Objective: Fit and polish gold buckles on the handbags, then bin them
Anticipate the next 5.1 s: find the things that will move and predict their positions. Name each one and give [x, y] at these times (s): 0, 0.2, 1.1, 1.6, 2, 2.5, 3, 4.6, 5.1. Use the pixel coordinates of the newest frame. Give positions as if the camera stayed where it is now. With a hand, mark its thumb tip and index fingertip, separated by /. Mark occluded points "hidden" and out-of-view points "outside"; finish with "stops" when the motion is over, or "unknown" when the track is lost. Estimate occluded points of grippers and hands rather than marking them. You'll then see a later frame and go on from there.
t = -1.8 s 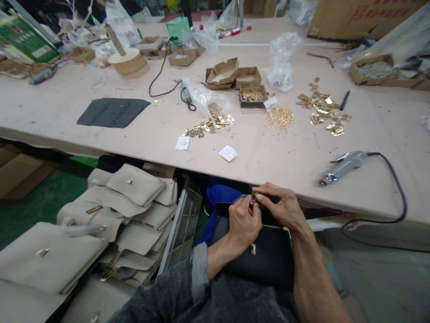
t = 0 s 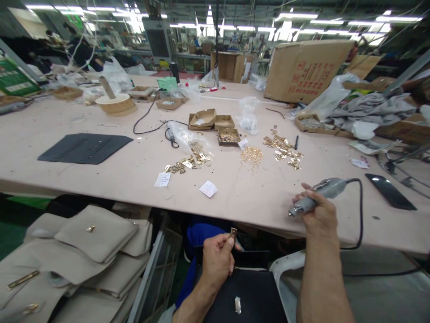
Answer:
gray corded electric screwdriver: [308, 194] [309, 193] [274, 181] [272, 179] [271, 179] [278, 184] [291, 217] [261, 217] [254, 219]

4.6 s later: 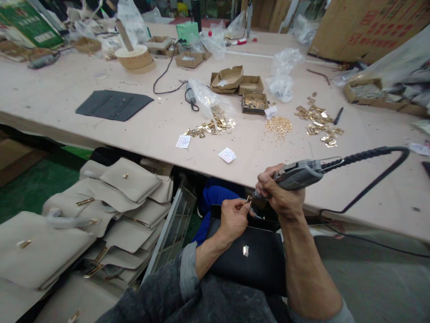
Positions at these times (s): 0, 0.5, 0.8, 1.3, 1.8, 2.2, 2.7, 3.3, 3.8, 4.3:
gray corded electric screwdriver: [290, 178] [282, 179] [305, 183] [325, 185] [316, 186] [310, 186] [312, 186] [312, 186] [325, 180] [313, 185]
right hand: [260, 177]/[266, 179] [250, 183]/[259, 183] [272, 178]/[277, 180] [305, 173]/[305, 180] [293, 175]/[295, 180] [282, 177]/[287, 182] [287, 175]/[291, 178] [288, 174]/[291, 178] [310, 167]/[319, 168] [297, 172]/[303, 174]

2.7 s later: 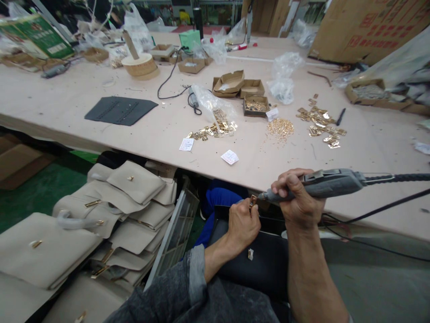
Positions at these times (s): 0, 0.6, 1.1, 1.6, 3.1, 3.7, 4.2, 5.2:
gray corded electric screwdriver: [313, 187] [314, 186] [326, 181] [315, 186] hidden [329, 178] [327, 177] [333, 181]
right hand: [288, 176]/[293, 179] [290, 175]/[293, 179] [311, 168]/[321, 169] [299, 173]/[305, 175] unknown

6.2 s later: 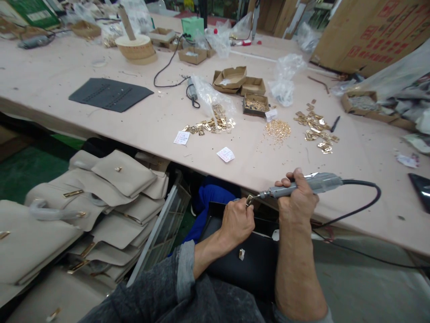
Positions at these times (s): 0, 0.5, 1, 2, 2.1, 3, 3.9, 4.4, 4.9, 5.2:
gray corded electric screwdriver: [304, 186] [306, 187] [308, 186] [296, 181] [296, 181] [285, 187] [379, 207] [344, 169] [318, 156] [308, 151]
left hand: [250, 206]/[251, 213] [250, 206]/[250, 213] [250, 206]/[250, 214] [250, 208]/[249, 211] [250, 209]/[249, 211] [248, 212]/[248, 211] [251, 204]/[254, 213] [253, 202]/[253, 211] [249, 197]/[249, 207] [250, 194]/[250, 205]
right hand: [297, 168]/[298, 177] [298, 169]/[298, 177] [297, 170]/[301, 177] [266, 172]/[276, 175] [265, 172]/[274, 175] [252, 180]/[260, 185] [361, 185]/[359, 195] [340, 153]/[342, 157] unknown

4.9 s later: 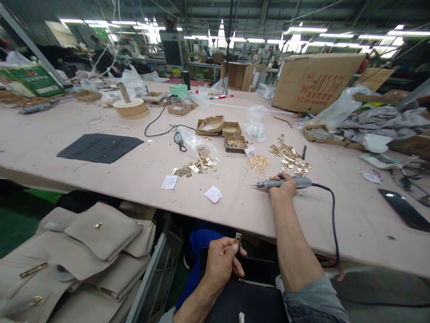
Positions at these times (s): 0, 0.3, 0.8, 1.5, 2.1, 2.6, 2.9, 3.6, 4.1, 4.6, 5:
gray corded electric screwdriver: [295, 187] [287, 182] [282, 179] [282, 178] [283, 178] [283, 178] [282, 178] [301, 200] [289, 242] [277, 249] [266, 246]
left hand: [242, 241]/[244, 252] [242, 238]/[245, 250] [240, 237]/[243, 248] [239, 237]/[243, 248] [240, 237]/[243, 248] [240, 236]/[244, 248] [239, 236]/[243, 248] [241, 243]/[246, 246] [241, 247]/[245, 247] [239, 248]/[244, 251] [241, 251]/[247, 253]

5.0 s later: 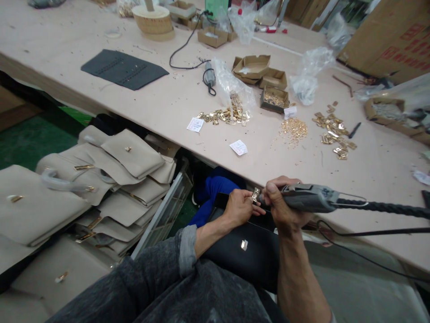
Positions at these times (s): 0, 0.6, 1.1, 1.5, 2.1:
gray corded electric screwdriver: [302, 197] [302, 193] [361, 209] [368, 213] [337, 203]
left hand: [256, 200]/[262, 203] [258, 200]/[261, 204] [265, 194]/[262, 204] stops
right hand: [267, 185]/[271, 189] [270, 193]/[274, 193] [340, 196]/[341, 194] [346, 198]/[344, 197] [310, 188]/[313, 188]

